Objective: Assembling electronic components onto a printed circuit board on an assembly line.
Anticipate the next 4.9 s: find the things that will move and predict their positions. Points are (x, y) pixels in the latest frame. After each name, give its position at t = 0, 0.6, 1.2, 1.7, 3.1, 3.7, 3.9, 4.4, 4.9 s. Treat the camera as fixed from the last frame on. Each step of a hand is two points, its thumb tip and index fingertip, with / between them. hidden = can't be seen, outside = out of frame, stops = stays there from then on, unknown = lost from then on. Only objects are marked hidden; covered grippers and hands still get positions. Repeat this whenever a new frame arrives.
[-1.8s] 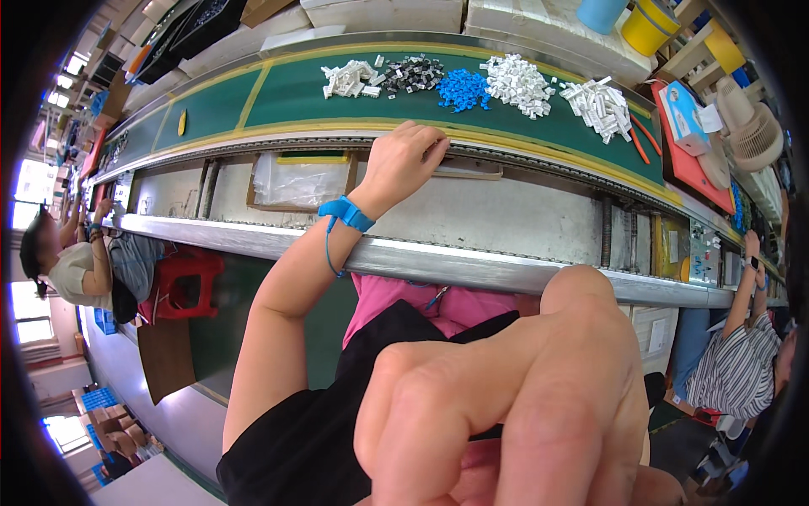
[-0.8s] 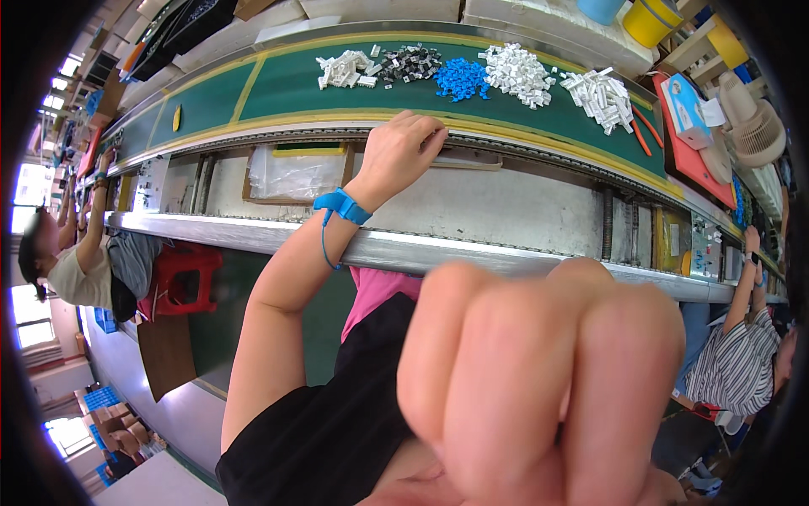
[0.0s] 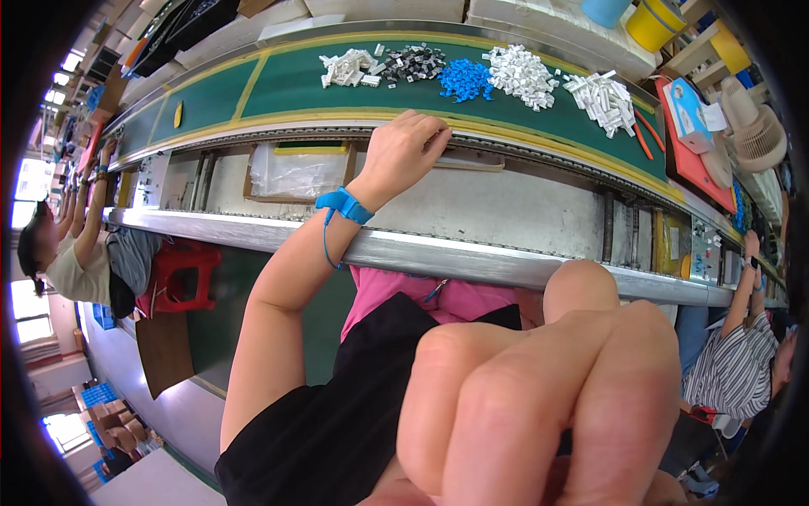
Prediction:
green printed circuit board: (150, 182) (150, 182) (150, 182) (131, 207) (440, 184) stops
small blue capacitor: hidden hidden hidden hidden hidden hidden hidden (421, 110) (394, 136)
left hand: (443, 136)/(439, 135) (442, 135)/(438, 134) (254, 135)/(248, 129) (164, 196)/(153, 195) (467, 208)/(473, 193) (444, 98)/(436, 94) (445, 97)/(439, 94) (414, 103)/(417, 99) (390, 142)/(394, 133)

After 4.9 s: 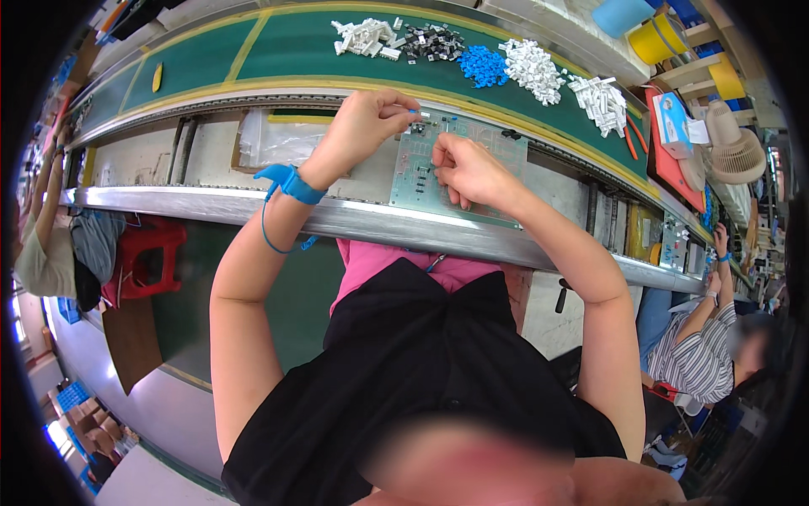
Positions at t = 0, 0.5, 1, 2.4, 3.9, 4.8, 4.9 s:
small blue capacitor: (415, 111) (414, 149) (415, 164) (421, 171) (447, 172) stops
left hand: (412, 117)/(413, 108) (409, 152)/(409, 143) (412, 170)/(415, 161) (408, 166)/(412, 160) (467, 72)/(462, 67) (439, 136)/(442, 128) (436, 148)/(439, 141)
right hand: (440, 173)/(443, 166) (441, 175)/(440, 169) (445, 170)/(447, 161) (466, 166)/(465, 160) (468, 194)/(462, 185) (457, 193)/(460, 183) (469, 180)/(473, 176)

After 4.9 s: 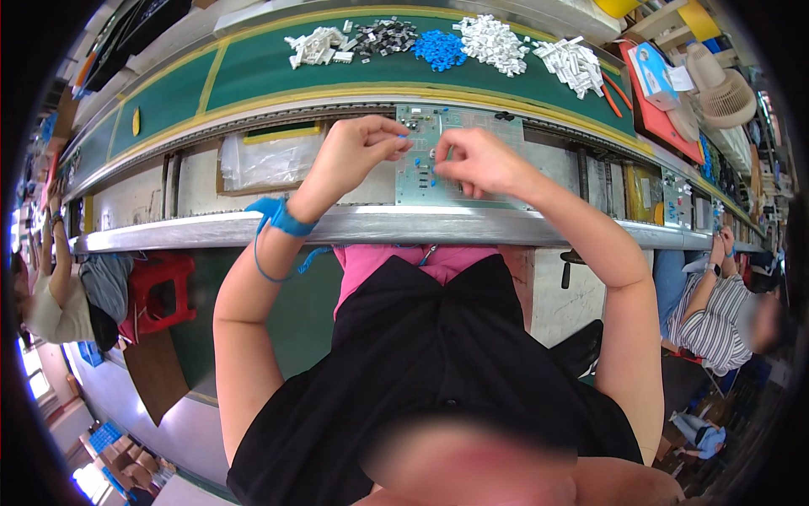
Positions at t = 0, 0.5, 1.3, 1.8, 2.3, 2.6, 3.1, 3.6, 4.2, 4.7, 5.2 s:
small blue capacitor: (407, 135) (413, 171) (418, 171) (440, 170) stops
small white connector: hidden hidden (509, 74) (475, 134) (469, 138) (480, 137) (487, 136) stops
small white connector: hidden hidden hidden hidden hidden hidden hidden (480, 52) (476, 112) (480, 124) (484, 137)
left hand: (400, 140)/(404, 133) (404, 179)/(407, 169) (406, 183)/(407, 173) (414, 176)/(417, 167) (468, 70)/(469, 64) (471, 63)/(472, 55) (478, 64)/(475, 55) (486, 58)/(478, 52) (472, 112)/(475, 106) (476, 148)/(475, 145) (470, 151)/(472, 151)
right hand: (442, 166)/(446, 162) (510, 76)/(510, 68) (508, 79)/(512, 78) (479, 138)/(478, 132) (477, 142)/(473, 138) (489, 139)/(481, 135) (520, 71)/(519, 67) (515, 138)/(515, 131) (513, 126)/(511, 122) (501, 78)/(506, 77) (509, 83)/(513, 84)

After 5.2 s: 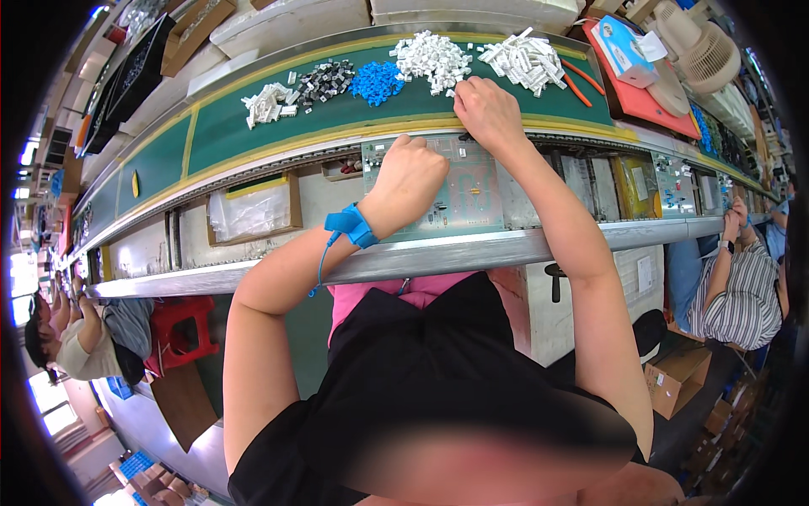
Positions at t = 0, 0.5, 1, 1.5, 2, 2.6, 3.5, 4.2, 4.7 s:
small white connector: hidden (455, 97) (441, 216) (440, 219) stops
small white connector: hidden hidden (433, 91) (405, 114) (397, 142) (391, 147) hidden hidden hidden
long white connector: hidden hidden hidden hidden hidden hidden (537, 83) (476, 149) (477, 147)
left hand: (426, 178)/(428, 178) (440, 92)/(433, 90) (439, 93)/(432, 90) (402, 116)/(408, 108) (392, 141)/(389, 140) (389, 145)/(386, 142) (329, 105)/(320, 109) (313, 107)/(307, 105) (309, 110)/(304, 110)
right hand: (460, 98)/(465, 97) (463, 106)/(467, 103) (443, 221)/(449, 216) (442, 222)/(450, 219) (443, 224)/(450, 222) (484, 166)/(484, 163) (537, 95)/(538, 78) (491, 150)/(496, 147) (493, 148)/(495, 145)

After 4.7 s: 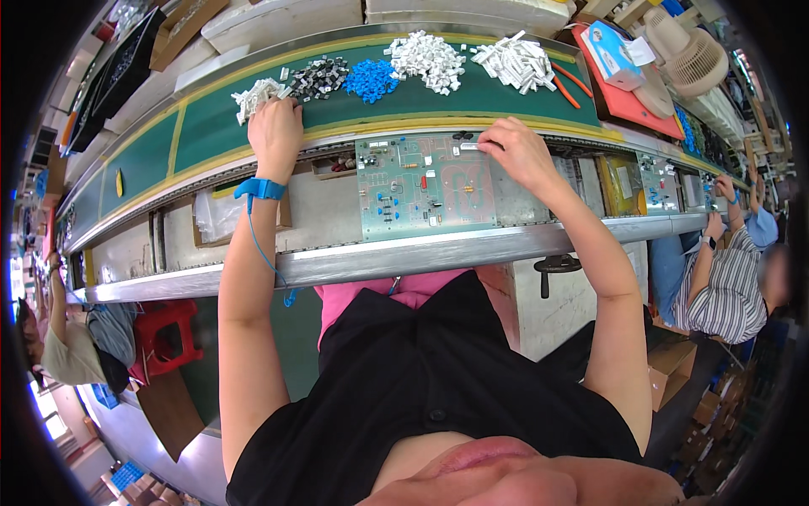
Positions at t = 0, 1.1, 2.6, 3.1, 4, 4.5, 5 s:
long white connector: hidden (520, 98) (470, 158) stops
small black component: hidden hidden hidden (322, 90) (384, 124) (390, 145) (390, 146)
left hand: (300, 107)/(295, 107) (374, 154)/(375, 145) (323, 100)/(323, 93) (327, 94)/(320, 92) (384, 126)/(381, 125) (385, 153)/(385, 148) (383, 150)/(385, 147)
right hand: (484, 147)/(486, 144) (517, 105)/(522, 91) (483, 159)/(477, 148) (483, 161)/(477, 155) (495, 142)/(492, 135) stops

